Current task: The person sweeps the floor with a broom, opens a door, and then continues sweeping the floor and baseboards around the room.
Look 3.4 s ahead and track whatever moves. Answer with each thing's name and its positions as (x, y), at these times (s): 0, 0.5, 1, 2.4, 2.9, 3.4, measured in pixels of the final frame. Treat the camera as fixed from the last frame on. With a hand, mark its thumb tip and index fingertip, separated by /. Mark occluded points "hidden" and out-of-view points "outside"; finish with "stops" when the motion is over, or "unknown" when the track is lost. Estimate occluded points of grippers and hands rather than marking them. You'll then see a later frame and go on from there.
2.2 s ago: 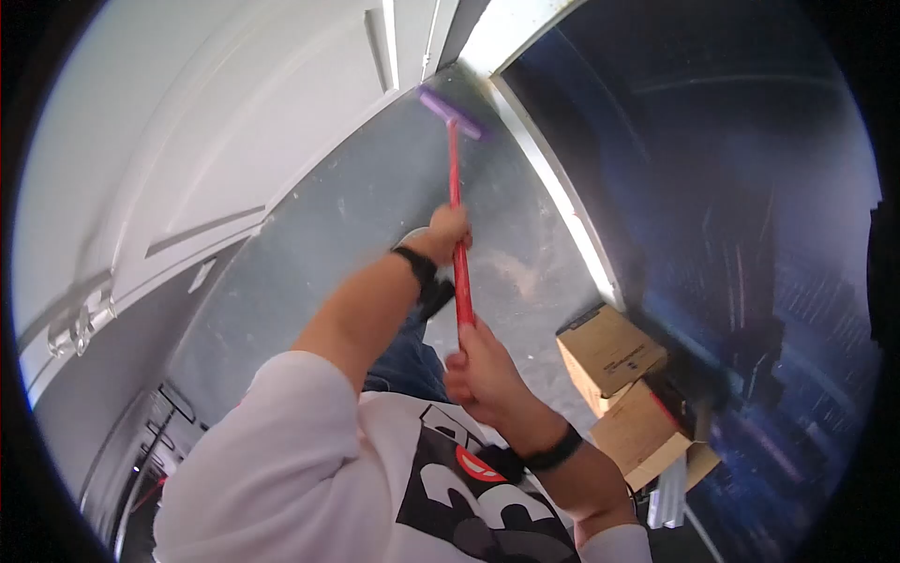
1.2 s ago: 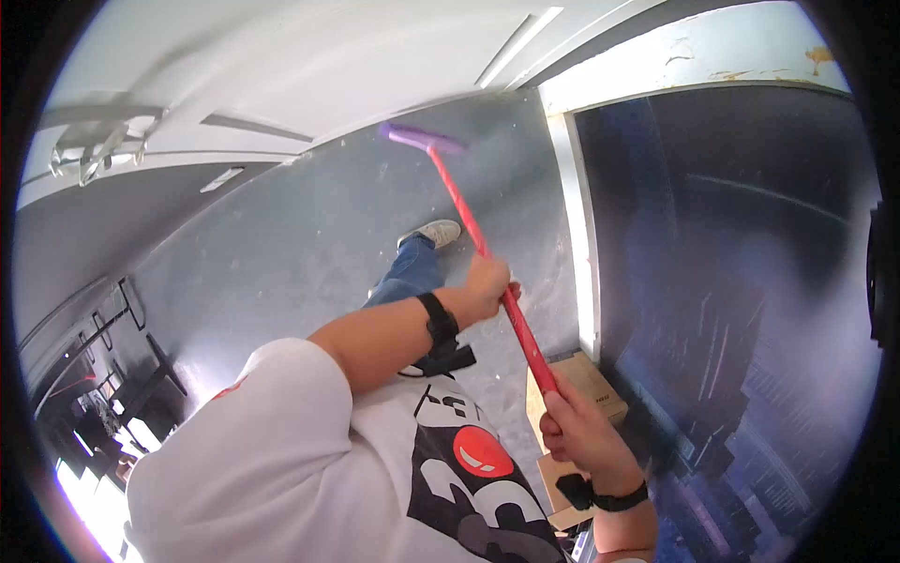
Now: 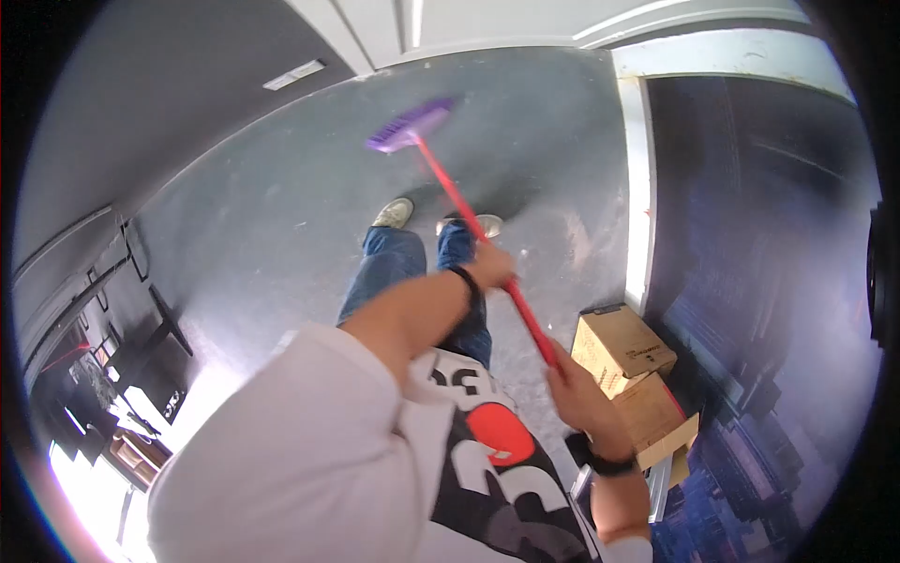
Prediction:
broom with red handle and purple head: (467, 214) (458, 225) (515, 283) (612, 225) (644, 284) (604, 185)
left hand: (509, 282)/(498, 273) (508, 252)/(510, 266) (541, 318)/(538, 317) (585, 244)/(579, 246) (633, 328)/(622, 326) (572, 238)/(567, 231)
right hand: (550, 371)/(549, 343) (528, 437)/(538, 396) (548, 443)/(564, 410) (601, 376)/(614, 351) (668, 415)/(668, 399) (636, 315)/(639, 297)

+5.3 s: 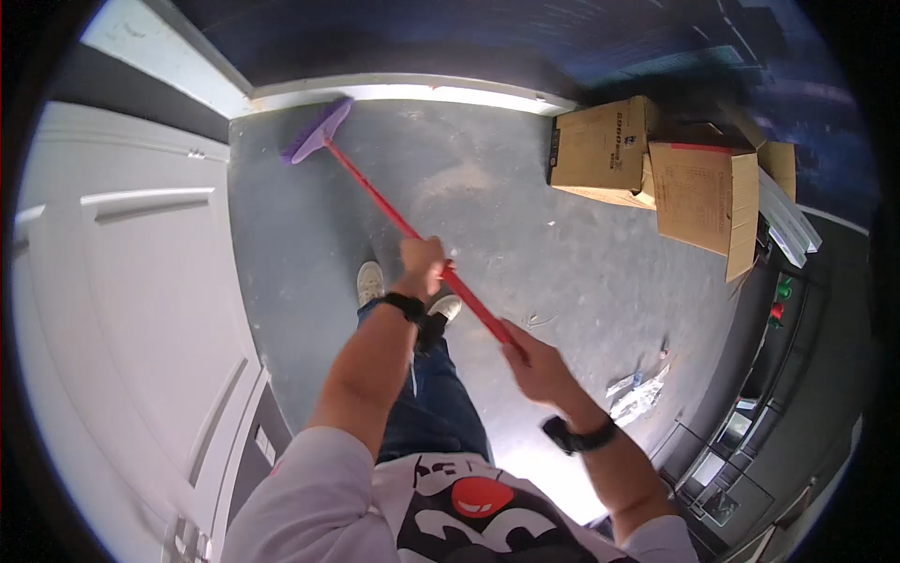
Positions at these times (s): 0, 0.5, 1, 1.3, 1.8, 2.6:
broom with red handle and purple head: (394, 215) (520, 266) (526, 316) (544, 277) (537, 338) (552, 324)
left hand: (444, 246)/(445, 253) (541, 304)/(526, 304) (536, 356)/(519, 351) (553, 310)/(538, 308) (540, 379)/(528, 371) (565, 348)/(561, 352)
right hand: (513, 355)/(513, 328) (568, 421)/(572, 398) (547, 453)/(547, 439) (569, 422)/(576, 401) (544, 472)/(544, 458) (614, 438)/(617, 414)

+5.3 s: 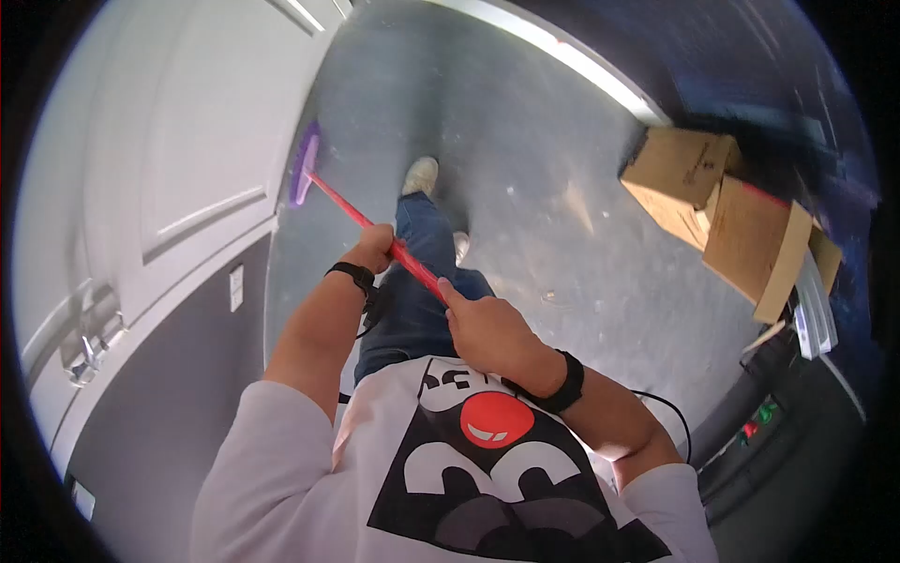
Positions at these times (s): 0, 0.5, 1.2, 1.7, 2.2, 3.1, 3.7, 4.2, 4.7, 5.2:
broom with red handle and purple head: (354, 214) (562, 318) (310, 375) (432, 393) (400, 377) (337, 434) (478, 441) (374, 443) (522, 421) (383, 410)
left hand: (410, 231)/(407, 233) (600, 362)/(590, 353) (367, 359)/(367, 357) (497, 386)/(499, 383) (454, 371)/(450, 369) (365, 403)/(366, 404) (520, 426)/(523, 422) (399, 416)/(401, 416) (558, 417)/(555, 417) (401, 378)/(403, 379)
right hand: (457, 312)/(450, 282) (589, 474)/(605, 445) (398, 443)/(387, 423) (489, 534)/(494, 511) (485, 463)/(478, 445) (411, 492)/(406, 479) (496, 535)/(502, 522) (449, 502)/(446, 490) (560, 512)/(564, 501) (463, 474)/(460, 462)

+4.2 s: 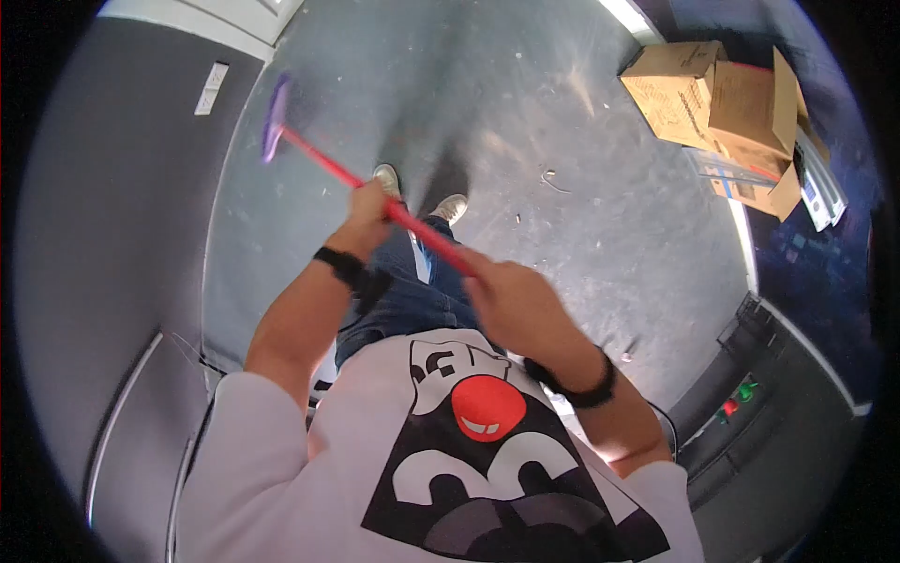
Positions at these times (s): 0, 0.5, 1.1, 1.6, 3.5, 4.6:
broom with red handle and purple head: (342, 173) (564, 208) (376, 112) (581, 204) (526, 262) (329, 247)
left hand: (384, 181)/(386, 185) (600, 235)/(595, 239) (398, 129)/(399, 136) (601, 239)/(596, 243) (577, 273)/(574, 272) (393, 237)/(392, 238)
right hand: (477, 284)/(469, 256) (663, 329)/(661, 312) (499, 233)/(495, 206) (632, 354)/(636, 337) (607, 402)/(611, 384) (406, 378)/(406, 360)

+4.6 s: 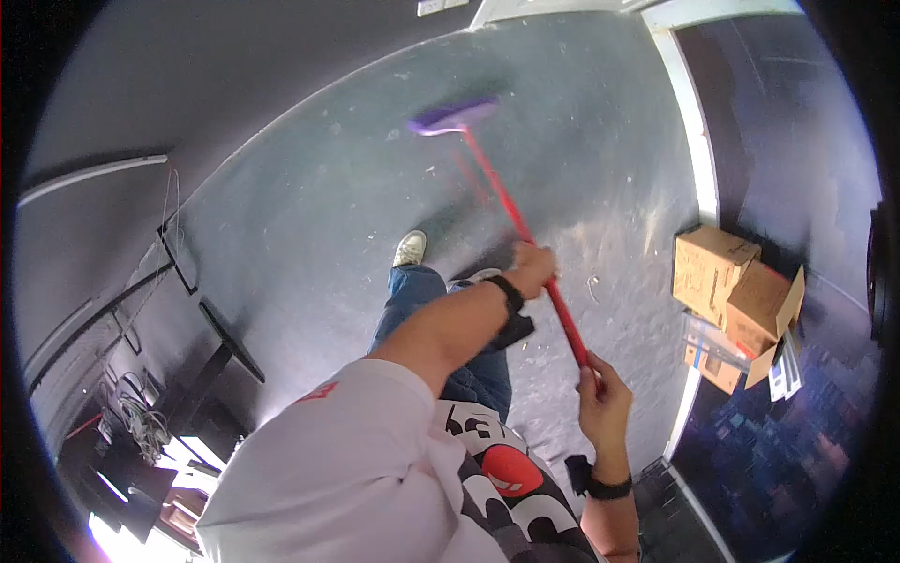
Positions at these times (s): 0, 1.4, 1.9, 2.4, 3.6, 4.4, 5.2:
broom with red handle and purple head: (516, 221) (606, 167) (672, 138) (674, 170) (720, 104) (734, 124) (751, 197)
left hand: (546, 253)/(541, 253) (616, 217)/(609, 224) (670, 185)/(661, 182) (638, 222)/(636, 222) (697, 137)/(695, 138) (709, 146)/(708, 145) (722, 204)/(721, 205)
right hand: (582, 375)/(583, 359) (663, 292)/(660, 286) (730, 260)/(726, 253) (729, 269)/(725, 265) (766, 150)/(762, 150) (765, 156)/(761, 160) (769, 222)/(766, 224)

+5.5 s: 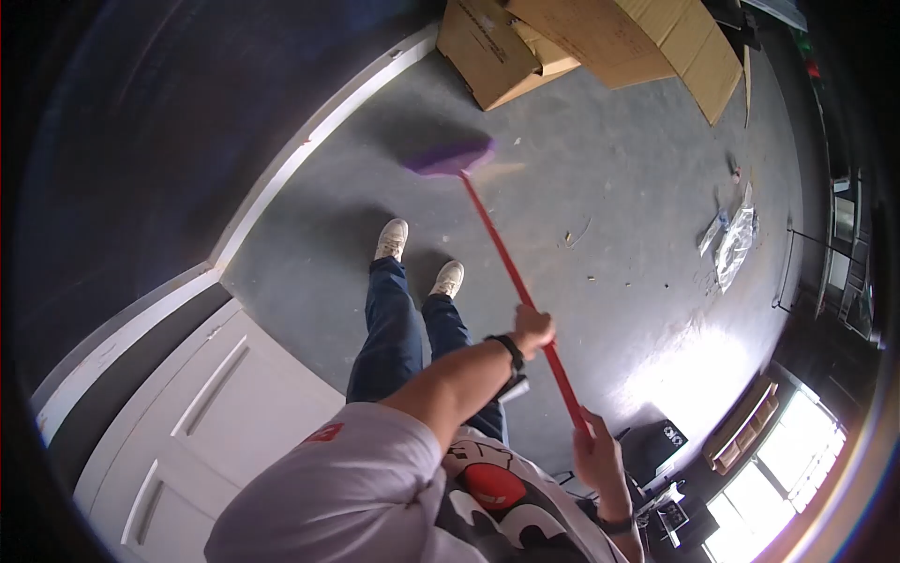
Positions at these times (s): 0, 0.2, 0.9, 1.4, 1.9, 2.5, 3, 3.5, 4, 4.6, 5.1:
broom with red handle and purple head: (515, 276) (537, 289) (548, 299) (452, 244) (624, 291) (567, 421) (470, 432) (436, 422) (415, 405) (595, 383) (513, 413)
left hand: (543, 316)/(533, 318) (571, 329)/(561, 331) (565, 341)/(564, 349) (466, 269)/(464, 273) (608, 296)/(605, 296) (581, 300)/(571, 309) (335, 184)/(332, 192) (300, 200)/(298, 203) (303, 189)/(302, 188) (491, 135)/(484, 132) (508, 191)/(501, 190)
right hand: (580, 431)/(584, 410) (603, 459)/(611, 435) (586, 463)/(597, 439) (543, 409)/(545, 374) (659, 423)/(663, 409) (522, 536)/(521, 528) (415, 528)/(417, 520) (368, 502)/(377, 492) (322, 467)/(330, 459) (511, 448)/(513, 441) (431, 473)/(428, 465)

